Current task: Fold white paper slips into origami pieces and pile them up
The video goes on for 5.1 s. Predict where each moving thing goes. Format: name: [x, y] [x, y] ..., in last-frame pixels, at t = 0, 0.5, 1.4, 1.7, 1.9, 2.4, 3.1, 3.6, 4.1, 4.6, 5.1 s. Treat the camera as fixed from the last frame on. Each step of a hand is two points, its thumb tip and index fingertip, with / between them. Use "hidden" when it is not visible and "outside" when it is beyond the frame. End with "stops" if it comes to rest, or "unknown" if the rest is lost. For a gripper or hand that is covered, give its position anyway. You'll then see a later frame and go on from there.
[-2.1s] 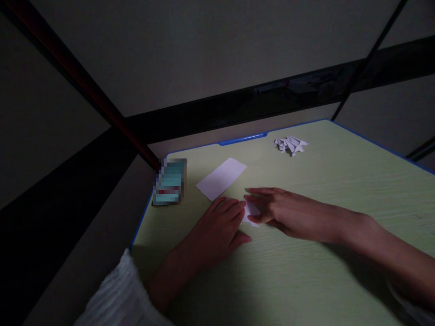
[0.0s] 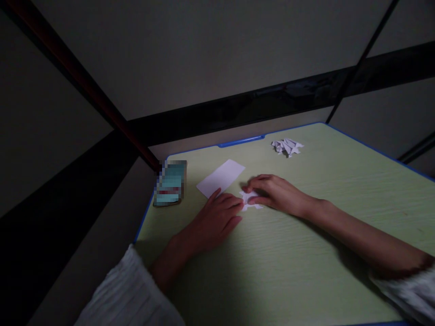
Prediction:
left hand: [241, 218]/[249, 210] [238, 224]/[247, 219] [248, 226]/[251, 210] [252, 232]/[254, 207] [254, 234]/[256, 206] [251, 227]/[254, 206] [251, 234]/[250, 204] [250, 229]/[247, 201] [248, 226]/[247, 200] [245, 223]/[245, 200] [246, 223]/[247, 200]
right hand: [249, 201]/[246, 195] [248, 202]/[246, 195] [253, 200]/[251, 191] [252, 198]/[254, 199] [255, 198]/[255, 201] [257, 200]/[255, 205] [254, 201]/[253, 205] [252, 202]/[250, 209] stops

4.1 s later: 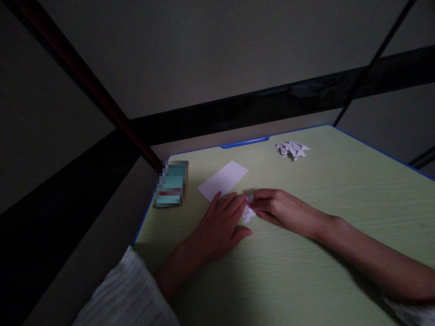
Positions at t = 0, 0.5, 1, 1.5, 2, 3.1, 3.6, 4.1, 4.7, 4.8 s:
left hand: [251, 233]/[250, 205] [248, 229]/[248, 204] [248, 230]/[250, 205] [249, 231]/[250, 204] [251, 230]/[251, 205] [252, 237]/[251, 212] [253, 235]/[252, 212] [257, 247]/[258, 214] unknown
right hand: [253, 209]/[250, 213] [254, 208]/[249, 211] [254, 209]/[250, 212] [255, 210]/[252, 212] [255, 211]/[249, 212] [256, 214]/[259, 216] [257, 213]/[258, 220] [268, 217]/[265, 223] [266, 208]/[267, 213] [265, 210]/[267, 217]

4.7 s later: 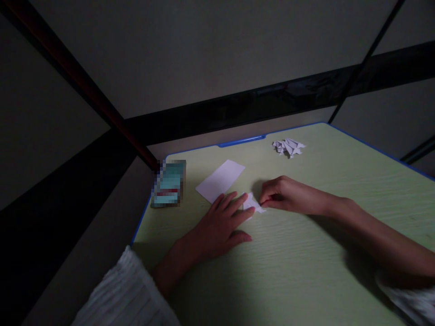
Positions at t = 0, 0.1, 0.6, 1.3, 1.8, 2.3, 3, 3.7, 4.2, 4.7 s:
right hand: [262, 205]/[263, 210] [262, 207]/[264, 214] [264, 207]/[266, 212] [258, 207]/[256, 209] [256, 198]/[260, 203] [253, 198]/[257, 202] [251, 200]/[252, 200] [268, 206]/[257, 206] [257, 206]/[252, 209] [255, 207]/[255, 211]

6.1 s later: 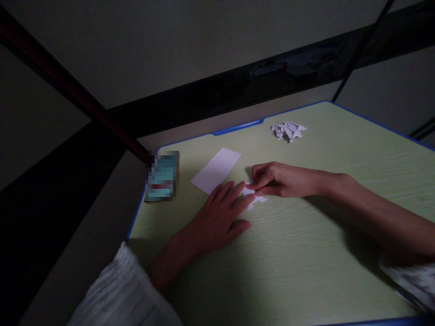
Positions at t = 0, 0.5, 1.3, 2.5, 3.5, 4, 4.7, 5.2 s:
folded white paper origami piece: [252, 196] [252, 195] [252, 195] [252, 194] [250, 193] [245, 198] [241, 201] [236, 203]
left hand: [251, 227]/[256, 199] [249, 226]/[256, 200] [250, 224]/[257, 199] [249, 224]/[257, 198] [250, 226]/[259, 198] [240, 208]/[236, 180] [240, 206]/[231, 178] [238, 193]/[232, 202]
right hand: [255, 194]/[256, 201] [257, 193]/[258, 200] [259, 195]/[253, 199] [271, 189]/[261, 200] [258, 192]/[260, 192] [255, 197]/[257, 193] [246, 201]/[251, 201] [235, 201]/[247, 204]

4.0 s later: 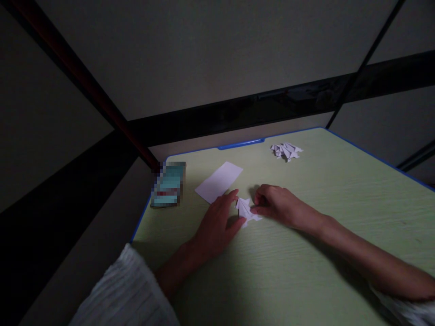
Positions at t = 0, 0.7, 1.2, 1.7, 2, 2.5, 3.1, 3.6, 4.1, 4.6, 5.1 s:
folded white paper origami piece: [246, 210] [242, 213] [238, 213] [244, 216] [246, 219] [247, 220] [244, 215] [241, 210] [240, 207] [240, 208] [241, 199]
left hand: [241, 219]/[239, 192] [241, 217]/[234, 190] [240, 204]/[234, 212] [243, 209]/[237, 219] [241, 214]/[240, 225] [241, 213]/[239, 223] [236, 208]/[232, 219] [236, 204]/[231, 214] [233, 201]/[229, 211] [233, 204]/[228, 216] [221, 193]/[228, 207]
right hand: [255, 209]/[257, 206] [247, 212]/[251, 213] [237, 211]/[248, 215] [242, 212]/[247, 215] [245, 215]/[248, 219] [245, 214]/[249, 218] [256, 210]/[256, 212] [241, 210]/[250, 219] [240, 205]/[250, 212] [241, 204]/[255, 206] [242, 210]/[249, 202]

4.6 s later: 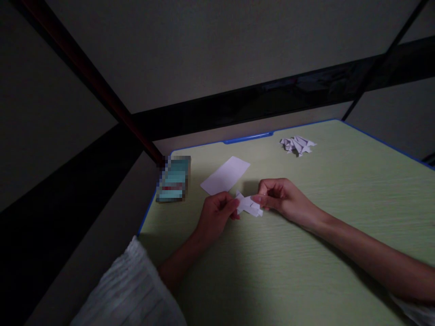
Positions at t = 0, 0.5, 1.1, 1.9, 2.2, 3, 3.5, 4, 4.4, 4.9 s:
folded white paper origami piece: [248, 205] [250, 195] [248, 202] [244, 201] [247, 203] [245, 206] [243, 202] [262, 179] [274, 170] [269, 170]
left hand: [240, 200]/[235, 213] [228, 189]/[236, 203] [243, 199]/[236, 211] [238, 195]/[232, 208] [243, 199]/[237, 211] [243, 199]/[240, 207] [230, 189]/[235, 198] [229, 191]/[233, 190] [233, 194]/[237, 194] [236, 195]/[240, 197]
right hand: [249, 200]/[264, 203] [250, 206]/[258, 198] [249, 206]/[254, 199] [253, 207]/[252, 195] [247, 209]/[255, 211] [243, 211]/[247, 215] [243, 209]/[247, 209] [263, 185]/[265, 187] [275, 175]/[280, 177] [271, 175]/[279, 165]

